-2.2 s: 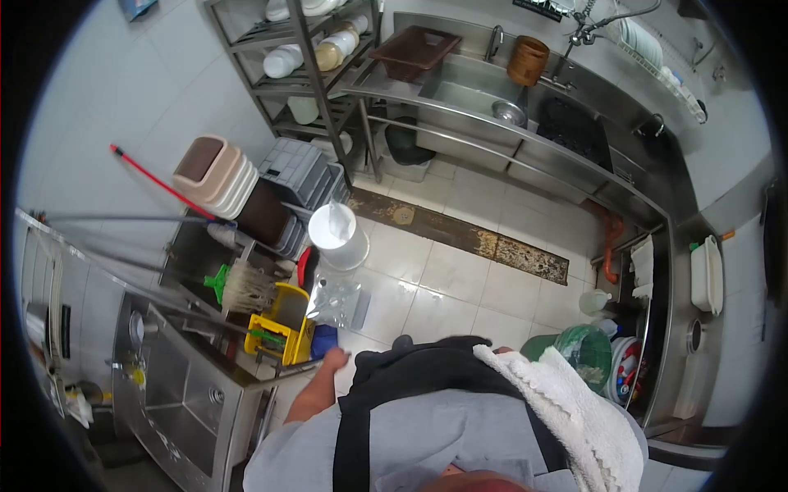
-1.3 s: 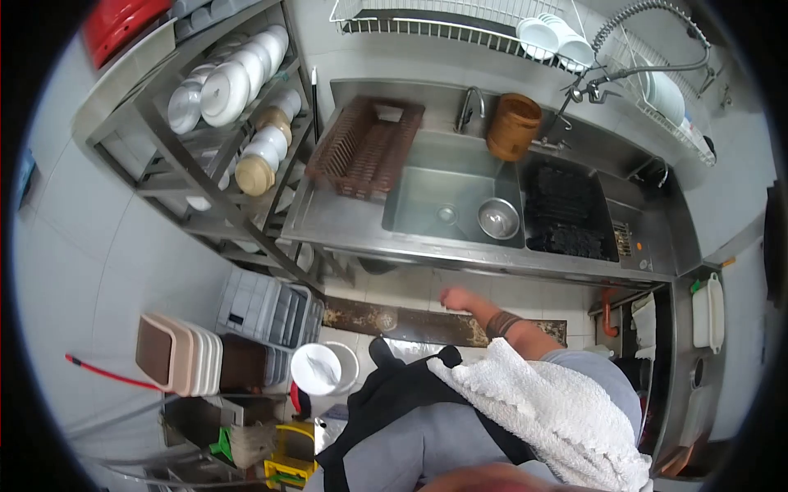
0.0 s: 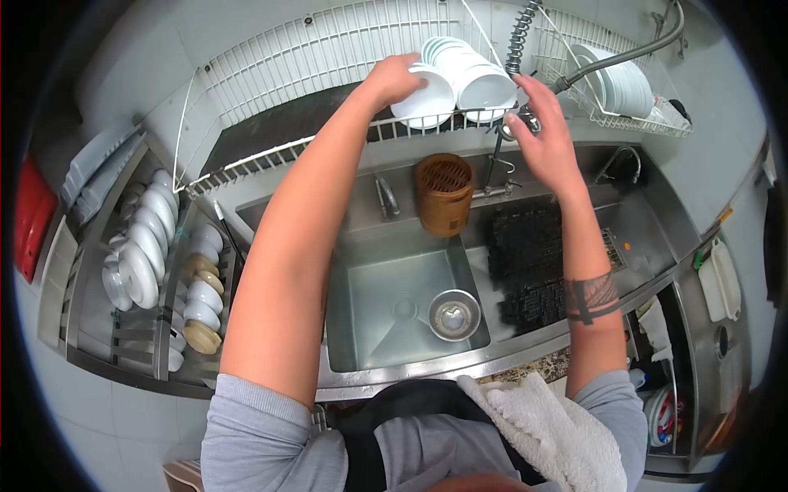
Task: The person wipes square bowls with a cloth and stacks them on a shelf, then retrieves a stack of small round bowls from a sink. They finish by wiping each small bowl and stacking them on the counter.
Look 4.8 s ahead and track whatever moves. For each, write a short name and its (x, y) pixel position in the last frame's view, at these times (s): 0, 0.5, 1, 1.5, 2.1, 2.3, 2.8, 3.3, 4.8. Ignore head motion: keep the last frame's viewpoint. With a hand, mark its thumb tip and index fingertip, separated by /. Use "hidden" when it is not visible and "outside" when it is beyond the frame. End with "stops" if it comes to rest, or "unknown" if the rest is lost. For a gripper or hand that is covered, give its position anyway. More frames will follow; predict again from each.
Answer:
stack of small white bowls: (422, 96) (332, 76) (400, 306) (380, 332) (363, 308) (362, 303) (361, 296) (357, 305) (373, 328)
stack of small white bowls: (480, 86) (463, 82) (464, 73) (467, 57) (469, 55) (477, 57) (497, 44) (437, 178) (365, 353)
left hand: (418, 79)/(415, 57) (324, 81)/(327, 70) (387, 306)/(396, 290) (360, 326)/(378, 318) (338, 296)/(360, 291) (337, 291)/(360, 286) (339, 292)/(357, 276) (321, 293)/(351, 285) (354, 308)/(387, 306)
right hand: (513, 116)/(519, 77) (477, 80)/(456, 55) (467, 68)/(466, 54) (479, 70)/(471, 75) (479, 73)/(469, 73) (485, 70)/(477, 69) (496, 45)/(479, 37) (466, 170)/(409, 170) (376, 347)/(362, 318)

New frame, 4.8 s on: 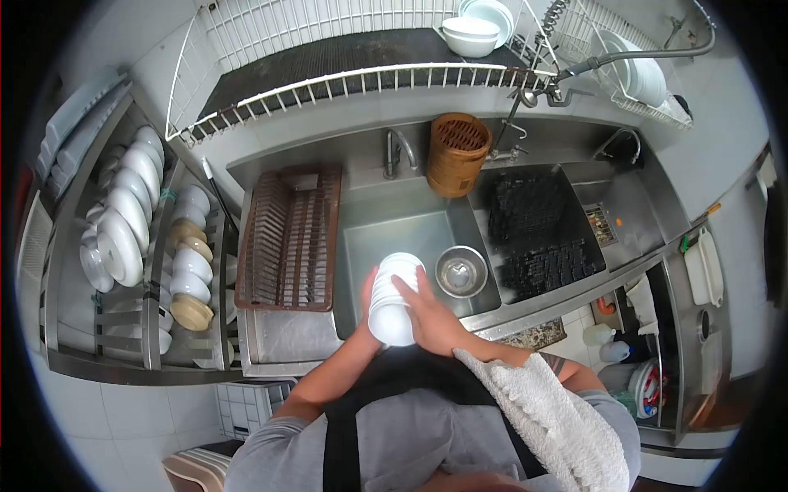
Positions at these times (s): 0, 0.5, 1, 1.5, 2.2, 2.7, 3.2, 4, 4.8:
stack of small white bowls: (396, 290) (405, 295) (408, 291) (402, 295) (402, 289) (405, 289) (405, 288) (405, 293) (430, 332)
stack of wider pale blue bowls: (477, 30) (477, 30) (477, 30) (470, 23) (481, 20) (477, 18) (476, 16) outside (620, 205)
left hand: (378, 269)/(414, 266) (392, 266)/(432, 267) (391, 257)/(434, 258) (385, 263)/(425, 260) (392, 258)/(430, 260) (395, 255)/(434, 260) (396, 257)/(431, 257) (390, 260)/(427, 257) (428, 297)/(465, 308)
right hand: (412, 311)/(397, 279) (418, 339)/(402, 303) (502, 27)/(514, 46) (489, 12)/(493, 13) (492, 10)/outside (480, 12)/outside (477, 6)/outside outside (648, 219)/(623, 172)

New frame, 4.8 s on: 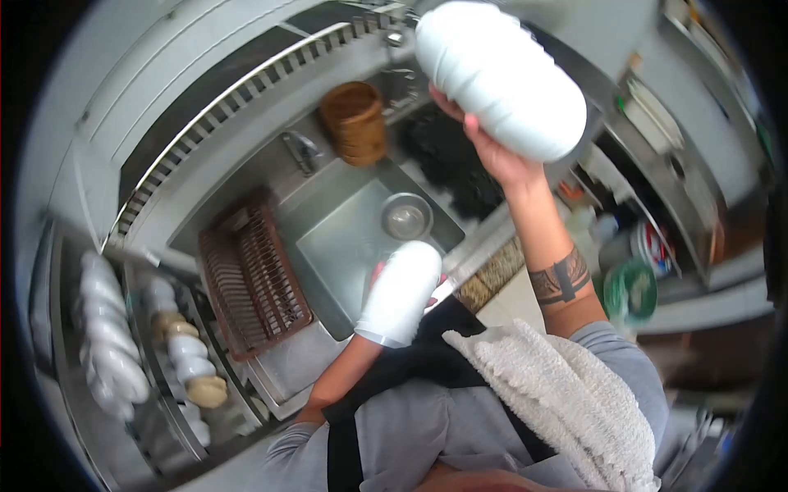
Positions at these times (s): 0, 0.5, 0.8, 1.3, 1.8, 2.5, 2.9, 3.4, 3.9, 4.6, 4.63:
stack of small white bowls: (400, 293) (533, 359) (606, 404) (643, 451) (672, 462) (690, 466) hidden hidden hidden hidden hidden
stack of wider pale blue bowls: (501, 81) (619, 395) (623, 461) outside outside hidden hidden hidden hidden hidden hidden
left hand: (380, 262)/(421, 254) (553, 327)/(568, 352) (628, 384)/(626, 409) (660, 446)/(643, 465) (677, 464)/(663, 479) (695, 467)/(683, 477) unknown
right hand: (539, 80)/(489, 50) (620, 410)/(623, 383) (614, 463)/(627, 450) (628, 488)/(631, 487) outside unknown

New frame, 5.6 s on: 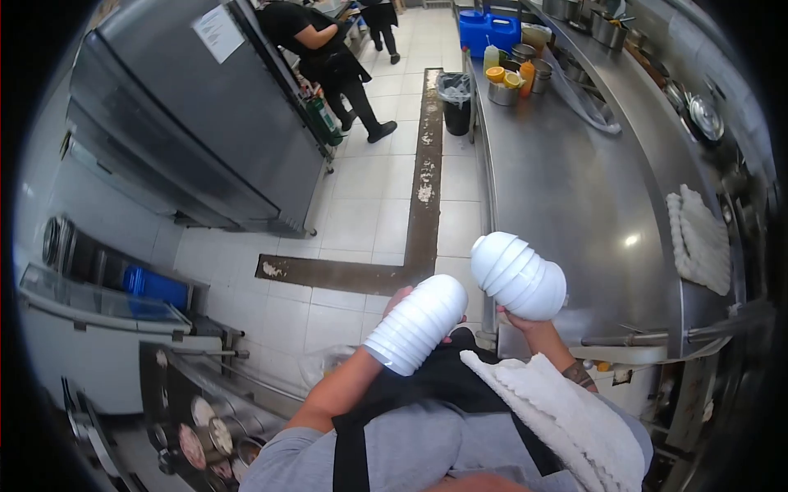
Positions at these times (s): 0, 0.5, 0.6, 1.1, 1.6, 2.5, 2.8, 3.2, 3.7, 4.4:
stack of small white bowls: (417, 323) (403, 209) (405, 187) (400, 82) (393, 41) hidden hidden hidden (334, 3) (317, 6)
stack of wider pale blue bowls: (518, 276) (511, 218) (506, 197) (455, 64) (433, 29) (413, 4) outside outside (335, 6) (316, 10)
left hand: (411, 284)/(452, 288) (407, 176)/(440, 190) (409, 159)/(441, 172) (401, 66)/(424, 74) (391, 31)/(410, 35) unknown
right hand: (529, 289)/(514, 265) (511, 226)/(509, 211) (495, 205)/(500, 194) (462, 68)/(453, 65) (426, 33)/(428, 36) (409, 8)/(410, 8) (401, 3)/(401, 2) outside (338, 4)/(335, 7) (315, 9)/(315, 12)

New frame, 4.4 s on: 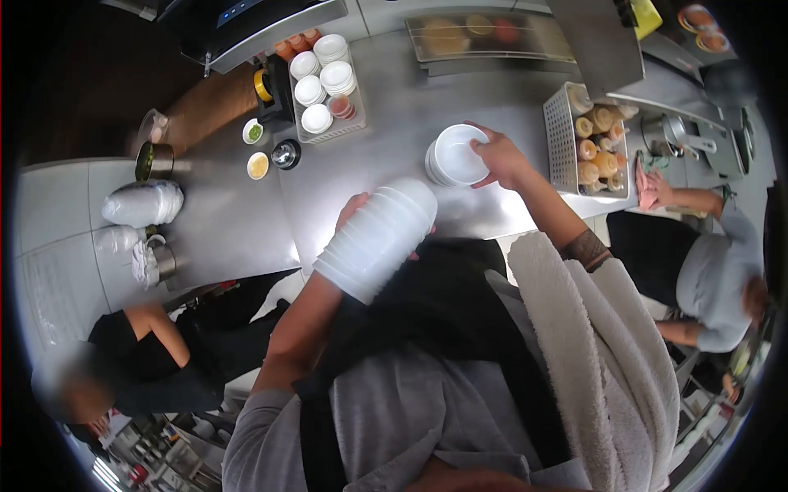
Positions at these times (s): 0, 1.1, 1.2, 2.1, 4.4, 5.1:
stack of small white bowls: (377, 239) (370, 228) (373, 221) (368, 172) (313, 323) (313, 323)
white towel: (597, 363) (597, 363) (597, 363) (597, 363) (476, 229) (461, 233)
single round white bowl: hidden (458, 148) (458, 148) (458, 148) (407, 182) (364, 207)
left hand: (362, 189)/(418, 197) (382, 213)/(386, 193) (380, 207)/(384, 190) (348, 154)/(365, 158) (378, 243)/(382, 242) (394, 280)/(353, 219)
right hand: (471, 146)/(470, 135) (379, 236)/(363, 202) (384, 223)/(368, 192) (386, 144)/(385, 138) (415, 209)/(423, 187) (390, 219)/(386, 197)

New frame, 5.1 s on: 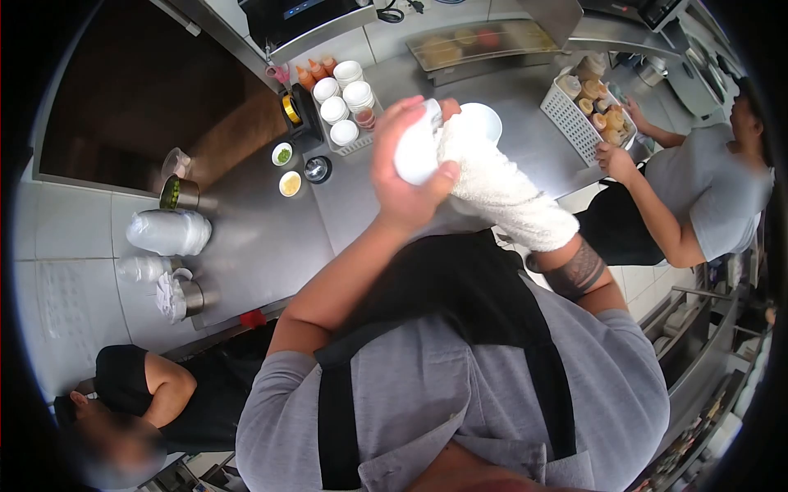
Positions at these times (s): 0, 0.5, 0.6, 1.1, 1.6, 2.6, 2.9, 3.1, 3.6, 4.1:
white towel: (499, 181) (494, 164) (496, 153) (518, 143) (508, 181) (550, 195) (549, 198) (536, 194) (496, 203) (498, 197)
single round white bowl: (419, 144) (410, 142) (416, 138) (351, 121) (372, 135) (389, 129) (385, 124) (402, 128) (417, 115) (435, 117)
left hand: (463, 170)/(425, 113) (450, 162)/(423, 97) (453, 160)/(424, 95) (277, 112)/(326, 73) (295, 127)/(346, 71) (283, 118)/(355, 63) (289, 112)/(353, 54) (321, 117)/(378, 61) (433, 129)/(430, 82) (445, 127)/(453, 91)
right hand: (446, 136)/(439, 124) (440, 142)/(431, 122) (441, 136)/(435, 109) (515, 130)/(511, 99) (454, 213)/(430, 189) (526, 201)/(531, 149) (527, 201)/(528, 151) (491, 212)/(493, 160) (441, 210)/(427, 191) (451, 196)/(447, 181)

